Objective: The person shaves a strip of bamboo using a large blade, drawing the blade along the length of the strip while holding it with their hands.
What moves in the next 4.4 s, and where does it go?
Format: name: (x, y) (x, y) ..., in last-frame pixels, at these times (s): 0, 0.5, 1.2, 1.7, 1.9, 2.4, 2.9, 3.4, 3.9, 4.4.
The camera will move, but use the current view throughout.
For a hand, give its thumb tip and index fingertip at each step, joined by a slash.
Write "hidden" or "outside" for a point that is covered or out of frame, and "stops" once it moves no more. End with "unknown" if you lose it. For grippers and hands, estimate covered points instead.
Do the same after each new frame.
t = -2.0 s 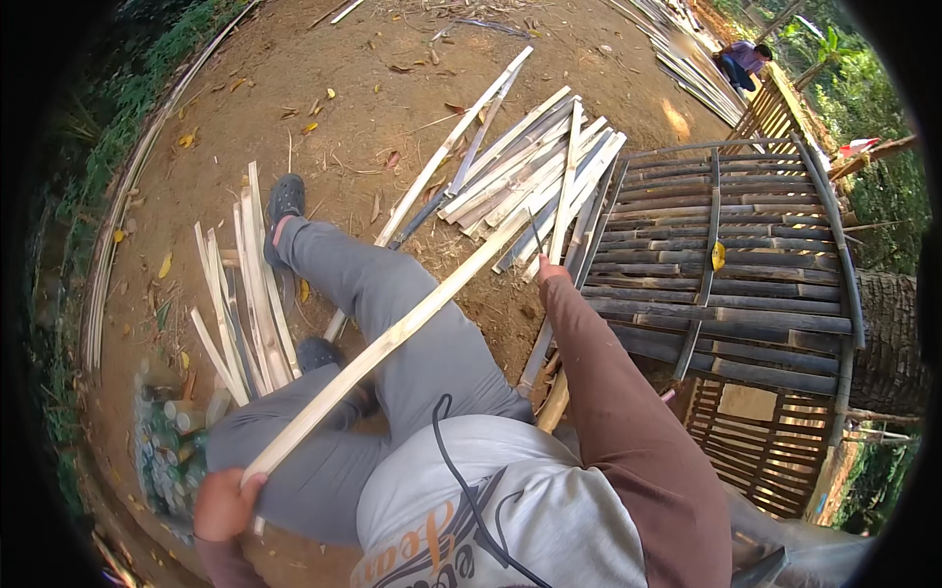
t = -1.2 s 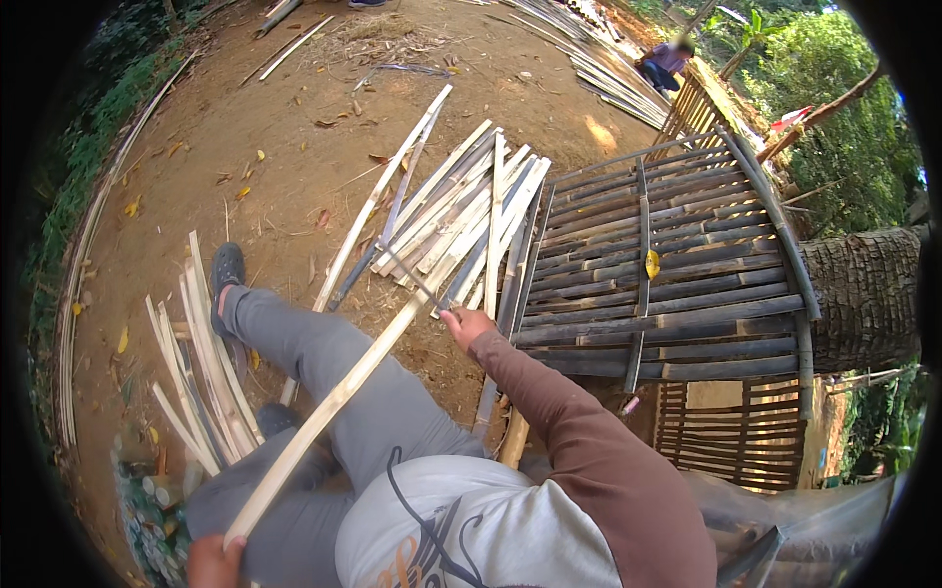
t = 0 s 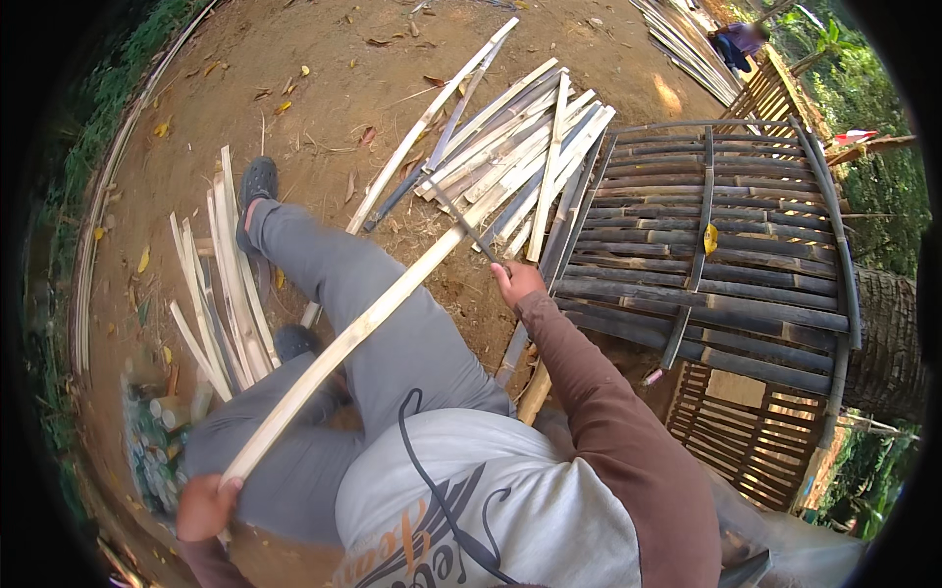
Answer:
long pale bamboo strip: (405, 285) (404, 288) (389, 278) (391, 285) (393, 290) (399, 299) (376, 288) (383, 293) stops
machete with dark blade: (465, 223) (455, 245) (491, 227) (491, 217) (466, 240) (519, 214) (526, 212) (474, 228) (474, 218) (531, 198)
left hand: (235, 485)/(229, 505) (233, 481)/(228, 503) (224, 484)/(208, 487) (228, 472)/(213, 481) (229, 479)/(217, 486) (227, 480)/(217, 484) (234, 477)/(213, 479) (239, 473)/(213, 474) (238, 473)/(211, 477) (230, 496)/(209, 499)
right hand: (494, 265)/(504, 272) (483, 272)/(494, 279) (504, 269)/(509, 288) (514, 249)/(529, 263) (505, 262)/(528, 269) (547, 224)/(572, 232) (557, 234)/(581, 247) (503, 262)/(522, 271) (504, 260)/(518, 271) (533, 232)/(523, 258)

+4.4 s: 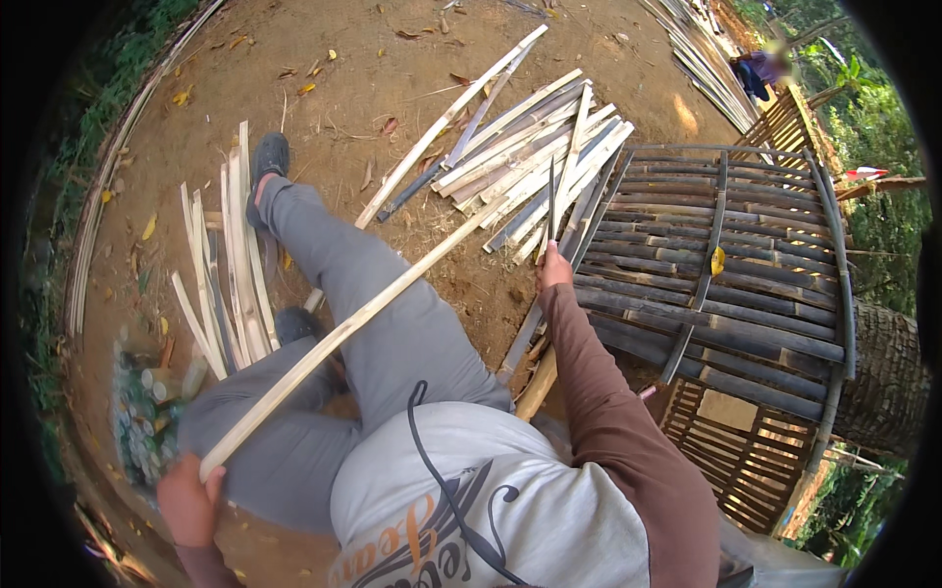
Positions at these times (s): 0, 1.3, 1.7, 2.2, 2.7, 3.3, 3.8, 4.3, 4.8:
long pale bamboo strip: (402, 282) (365, 321) (367, 320) (343, 320) (385, 293) (394, 281) stops
machete with dark blade: (552, 206) (506, 206) (514, 202) (563, 192) (483, 197) (507, 193) (505, 192) (513, 191) (490, 200)
right hand: (550, 240)/(537, 264) (524, 245)/(528, 258) (526, 238)/(531, 255) (565, 230)/(553, 250) (502, 237)/(518, 246) (510, 233)/(523, 248) (505, 232)/(516, 246) (515, 229)/(524, 245) (503, 238)/(515, 253)

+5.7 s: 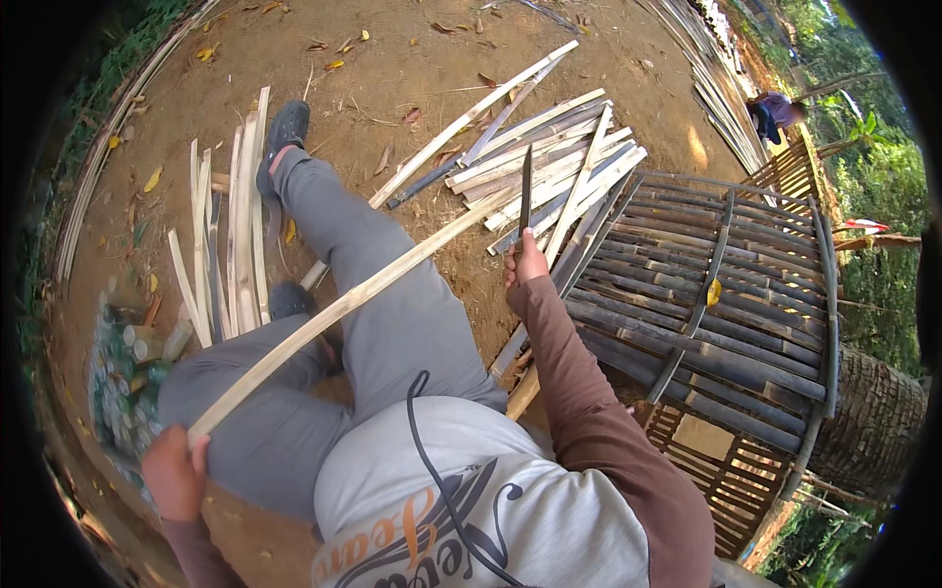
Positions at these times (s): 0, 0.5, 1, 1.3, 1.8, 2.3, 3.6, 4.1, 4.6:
long pale bamboo strip: (399, 268) (401, 271) (374, 245) (392, 264) (396, 264) (395, 270) (397, 279) stops
machete with dark blade: (525, 196) (499, 197) (515, 204) (514, 228) (481, 206) (548, 175) (517, 217) (492, 219) (490, 220)
right hand: (526, 230)/(511, 254) (509, 242)/(521, 253) (518, 241)/(521, 267) (523, 245)/(505, 267) (498, 245)/(507, 262) (549, 203)/(545, 221) (540, 241)/(531, 237) (518, 249)/(512, 242) (525, 247)/(520, 239)

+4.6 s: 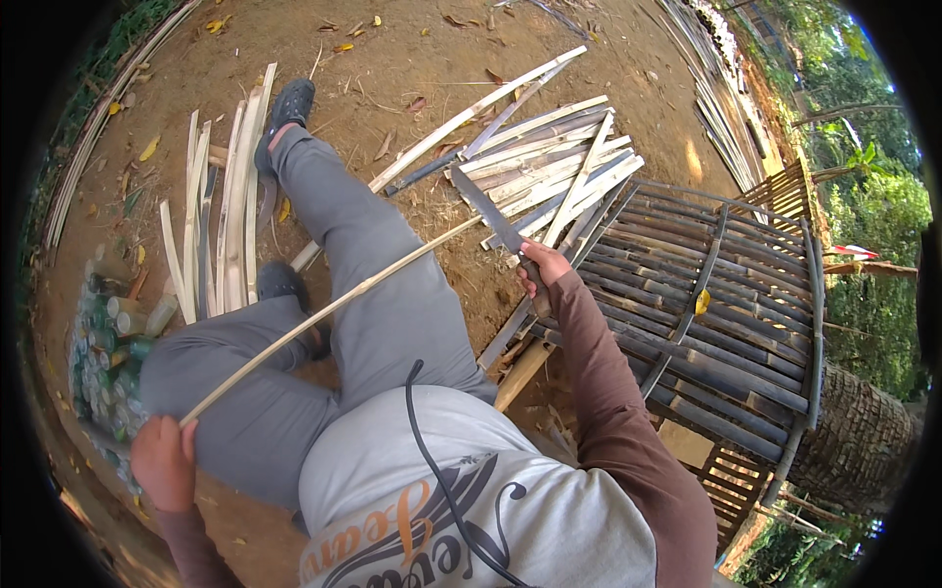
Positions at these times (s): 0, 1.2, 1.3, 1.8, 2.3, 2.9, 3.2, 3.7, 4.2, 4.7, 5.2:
machete with dark blade: (492, 215) (526, 211) (505, 208) (493, 207) (590, 165) (454, 252) (530, 207) (533, 207) (527, 203) (542, 202) (524, 208)
right hand: (525, 245)/(519, 236) (535, 238)/(531, 233) (520, 243)/(514, 237) (510, 240)/(505, 237) (548, 221)/(546, 224) (486, 286)/(496, 279) (536, 245)/(545, 259) (537, 239)/(543, 253) (535, 239)/(541, 252) (542, 237)/(548, 248) (527, 252)/(531, 265)

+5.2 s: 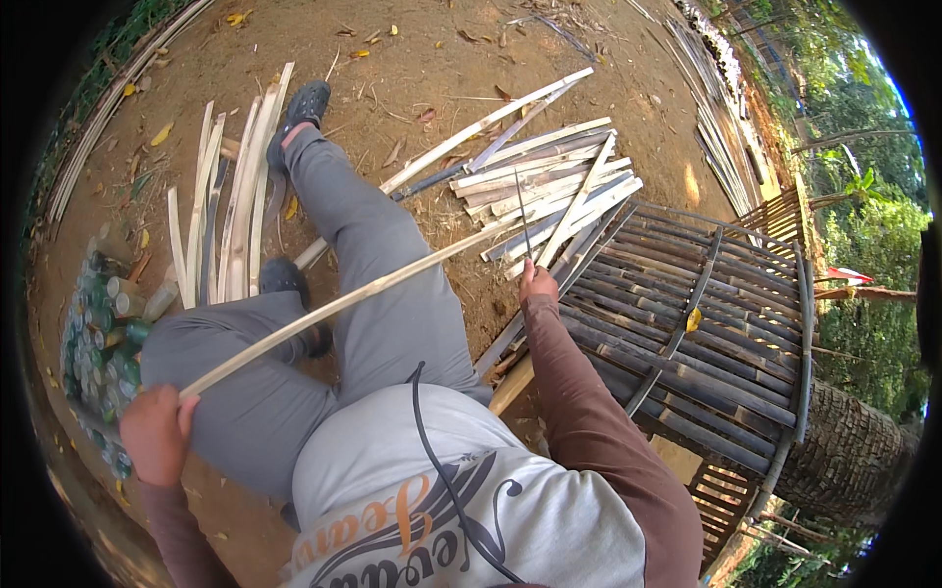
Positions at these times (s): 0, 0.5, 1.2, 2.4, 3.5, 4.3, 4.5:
machete with dark blade: (524, 219) (509, 216) (555, 220) (465, 265) (443, 250) (479, 233) (508, 233)
left hand: (191, 404)/(170, 412) (190, 404)/(167, 414) (192, 401)/(169, 409) (258, 395)/(238, 408) (254, 392)/(234, 404) (244, 381)/(224, 391) (244, 384)/(222, 394)
right hand: (525, 262)/(529, 275) (524, 259)/(529, 274) (549, 257)/(549, 271) (494, 291)/(508, 300) (483, 282)/(494, 288) (501, 263)/(510, 276) (518, 269)/(524, 283)

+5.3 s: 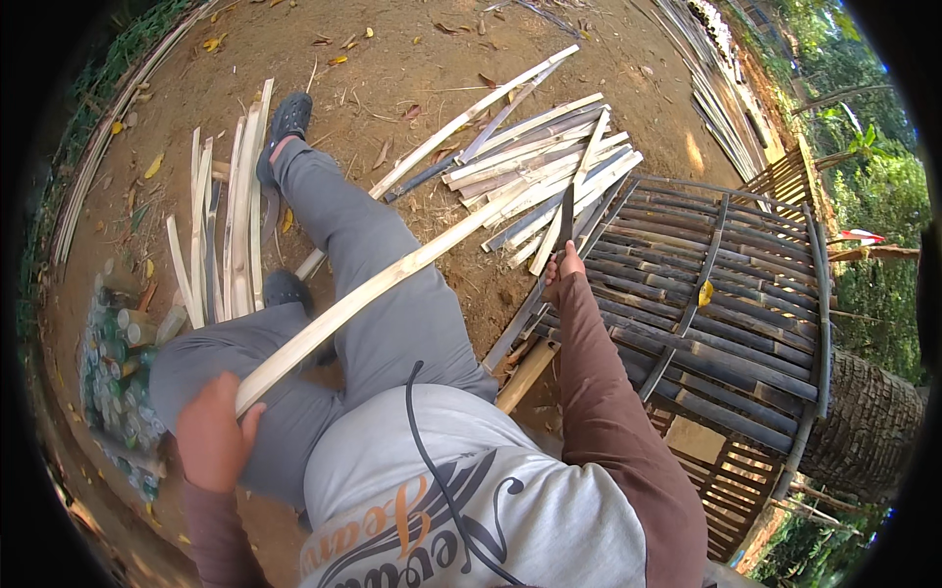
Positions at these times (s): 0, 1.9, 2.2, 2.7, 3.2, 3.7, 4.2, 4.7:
long pale bamboo strip: (399, 270) (398, 280) (391, 280) (388, 279) (382, 288) (371, 301) (404, 285) (430, 276)
machete with dark blade: (567, 216) (534, 202) (516, 196) (532, 184) (559, 191) (581, 182) (670, 128) (531, 200)
left hand: (254, 406)/(232, 402) (236, 397)/(205, 396) (237, 401)/(206, 401) (231, 409)/(203, 412) (241, 412)/(208, 413) (220, 424)/(189, 415) (352, 350)/(334, 323) (360, 327)/(344, 314)
right hand: (570, 240)/(553, 259) (537, 245)/(546, 250) (521, 253)/(526, 257) (533, 238)/(541, 238) (539, 228)/(540, 239) (525, 208)/(525, 219) (581, 167)/(590, 187) (529, 277)/(531, 280)

